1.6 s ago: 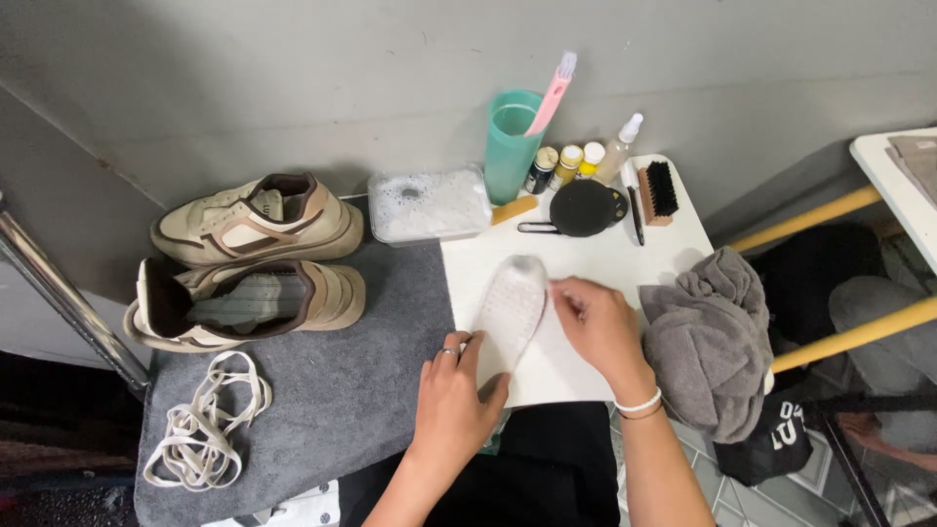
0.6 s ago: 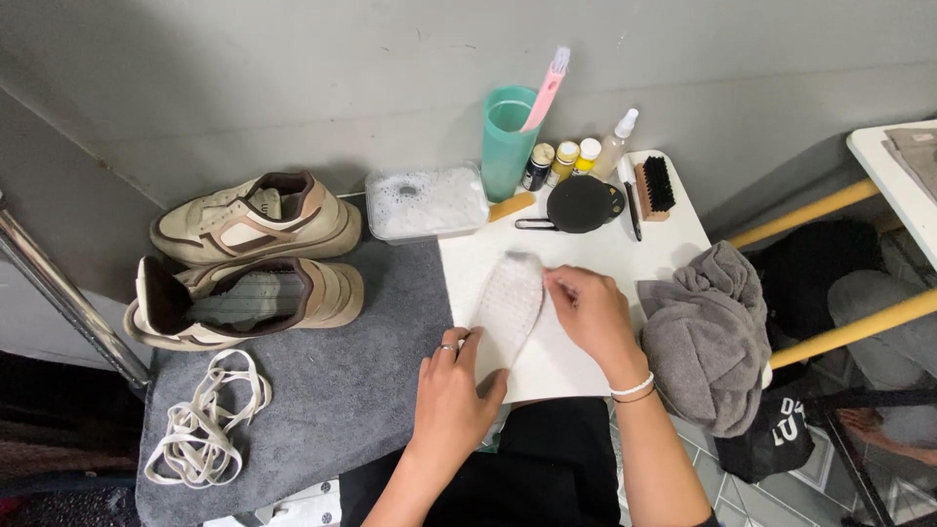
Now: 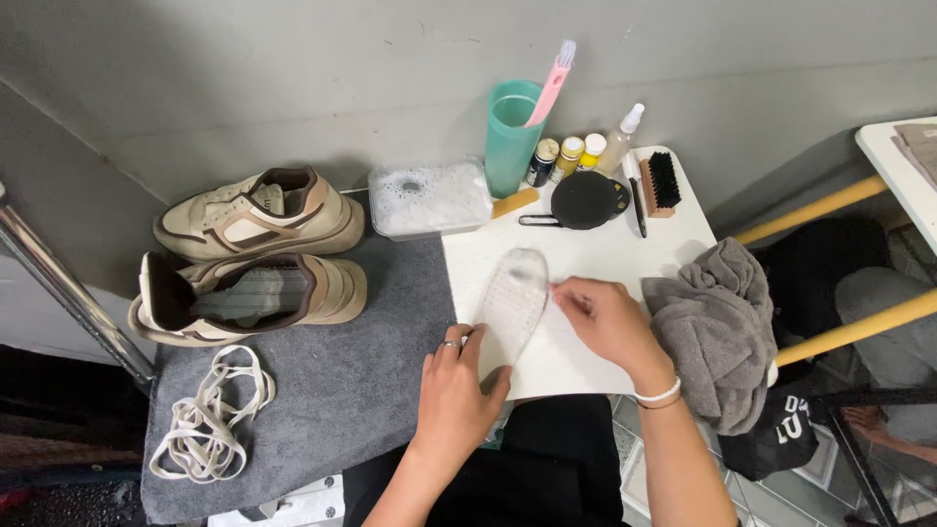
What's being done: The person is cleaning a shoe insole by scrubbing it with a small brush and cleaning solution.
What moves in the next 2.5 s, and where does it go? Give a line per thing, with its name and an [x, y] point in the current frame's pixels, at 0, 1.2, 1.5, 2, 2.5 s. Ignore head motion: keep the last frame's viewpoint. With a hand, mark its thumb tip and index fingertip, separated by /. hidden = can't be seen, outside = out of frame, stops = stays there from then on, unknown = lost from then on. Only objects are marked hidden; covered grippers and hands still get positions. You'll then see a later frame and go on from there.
white toothbrush: [559, 291] [570, 310] [561, 299] stops
left hand: [506, 369]/[482, 329] [510, 370]/[477, 329] [497, 370]/[465, 331] [336, 422]/[317, 409] [120, 486]/[146, 480]
right hand: [556, 297]/[565, 319] [568, 325]/[561, 310] [562, 314]/[559, 295] [594, 302]/[598, 277] [768, 318]/[755, 322]

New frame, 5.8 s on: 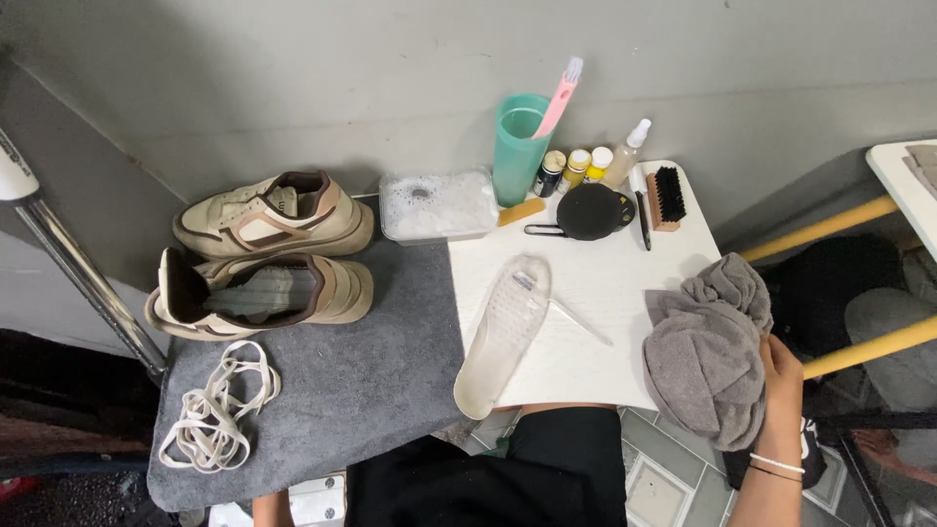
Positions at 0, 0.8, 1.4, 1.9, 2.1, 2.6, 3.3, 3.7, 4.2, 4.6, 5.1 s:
right hand: [760, 335]/[746, 353] [758, 334]/[759, 362] [773, 329]/[762, 359] [767, 329]/[755, 327] [759, 322]/[754, 356] [755, 335]/[738, 335] [756, 331]/[743, 353] [757, 331]/[740, 343] [759, 330]/[740, 332] [760, 327]/[752, 349] [728, 254]/[724, 295]

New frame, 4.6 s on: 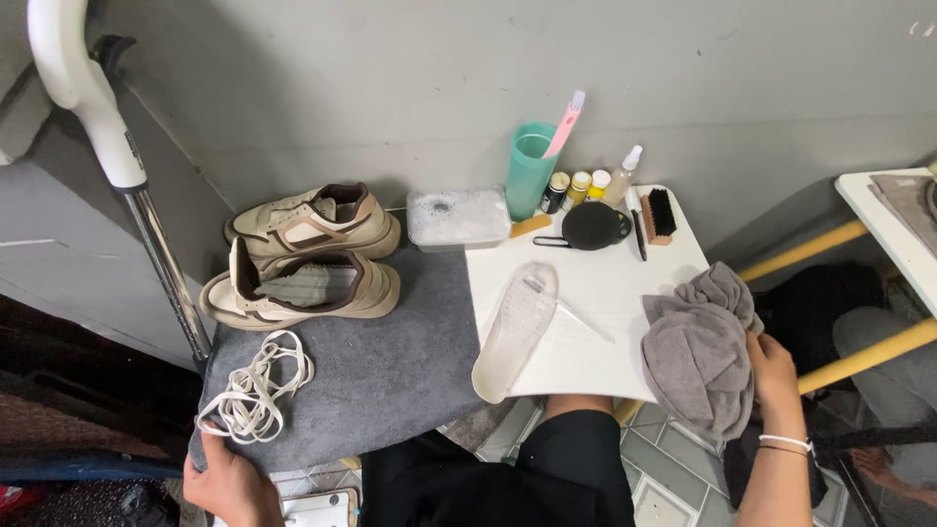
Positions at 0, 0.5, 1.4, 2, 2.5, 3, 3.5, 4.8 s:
left hand: [206, 420]/[209, 422] [205, 421]/[211, 430] [213, 427]/[204, 430] [208, 426]/[210, 422] [205, 426]/[196, 432] [212, 432]/[213, 429] [210, 433]/[212, 426] [526, 379]/[493, 324]
right hand: [748, 331]/[742, 353] [714, 261]/[713, 298] [706, 260]/[721, 287] [706, 253]/[709, 283] [711, 265]/[724, 278] [711, 264]/[720, 279] [714, 263]/[725, 276] [597, 313]/[594, 312]

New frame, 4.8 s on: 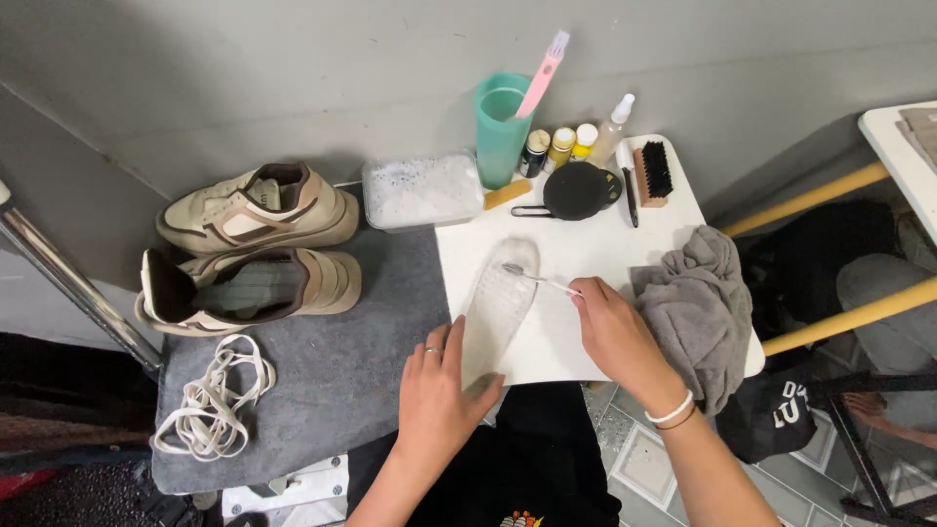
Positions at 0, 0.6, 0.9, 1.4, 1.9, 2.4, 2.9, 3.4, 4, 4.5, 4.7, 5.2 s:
white toothbrush: [558, 285] [570, 300] [559, 317] [567, 308] [572, 304] [570, 309] [561, 323] [562, 319] [558, 321] [567, 305] [566, 302] [572, 281]
left hand: [498, 376]/[460, 319] [492, 363]/[462, 320] stops
right hand: [576, 300]/[573, 298] [575, 312]/[561, 301] [563, 332]/[552, 336] [569, 322]/[557, 317] [573, 319]/[563, 316] [574, 326]/[565, 328] [562, 343]/[546, 331] [560, 337]/[548, 335] [564, 338]/[564, 353] [570, 322]/[556, 329] [572, 321]/[557, 324] [578, 300]/[559, 294]

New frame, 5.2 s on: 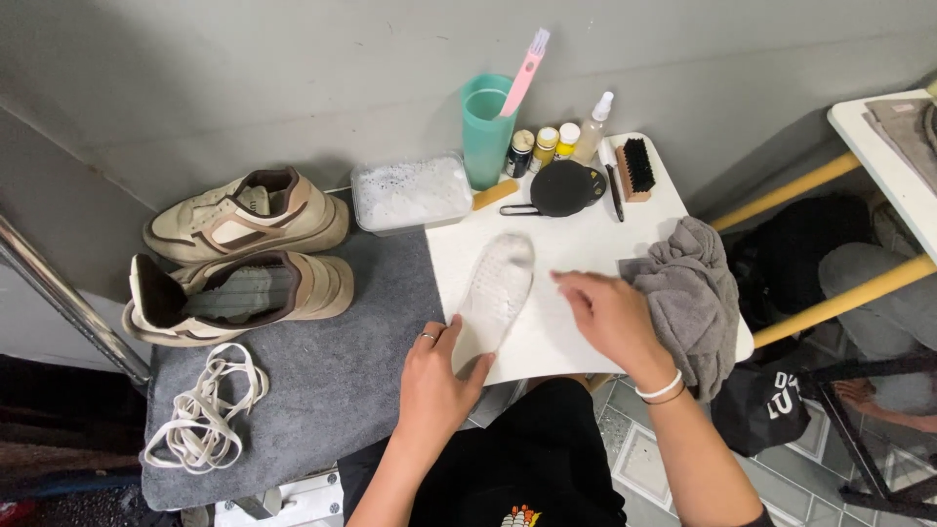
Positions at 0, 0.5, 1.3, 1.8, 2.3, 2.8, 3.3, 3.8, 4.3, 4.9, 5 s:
white toothbrush: [562, 278] [547, 305] [561, 297] [562, 296] [562, 299] [559, 307] [544, 335] [557, 284] [545, 312] [498, 267] [484, 252]
right hand: [569, 293]/[551, 288] [553, 319]/[544, 326] [567, 308]/[551, 305] [574, 311]/[554, 302] [565, 312]/[547, 306] [563, 316]/[553, 315] [548, 349]/[536, 356] [559, 296]/[550, 298] [549, 324]/[543, 333] [518, 273]/[498, 264] [483, 252]/[469, 238]

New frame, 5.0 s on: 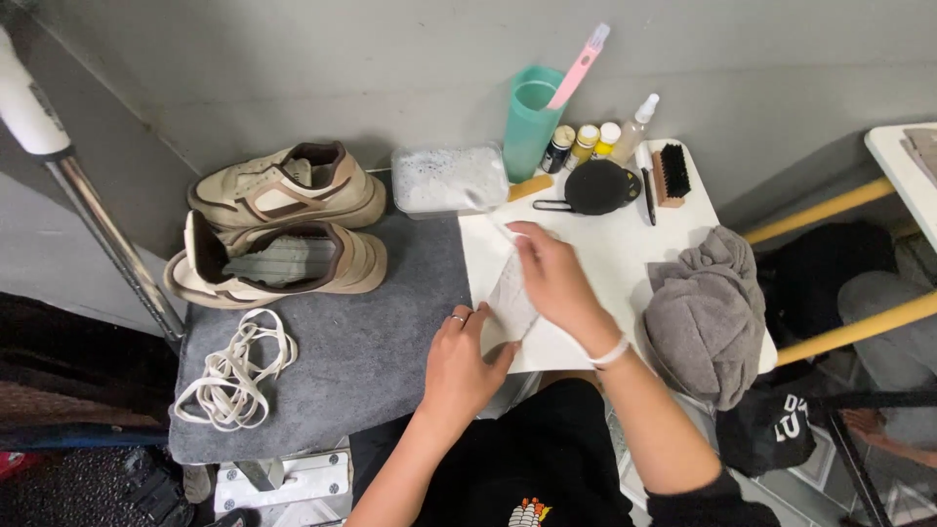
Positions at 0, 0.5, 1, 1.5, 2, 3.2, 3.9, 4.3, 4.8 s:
white toothbrush: [521, 240] [476, 231] [491, 234] [497, 236] [479, 220] [500, 175] [580, 274] [563, 307] [600, 282]
right hand: [521, 239]/[507, 225] [480, 260]/[474, 233] [499, 246]/[493, 235] [504, 249]/[496, 241] [487, 238]/[483, 217] [513, 178]/[497, 176] [586, 287]/[568, 278] [577, 325]/[553, 312] [609, 297]/[596, 285]

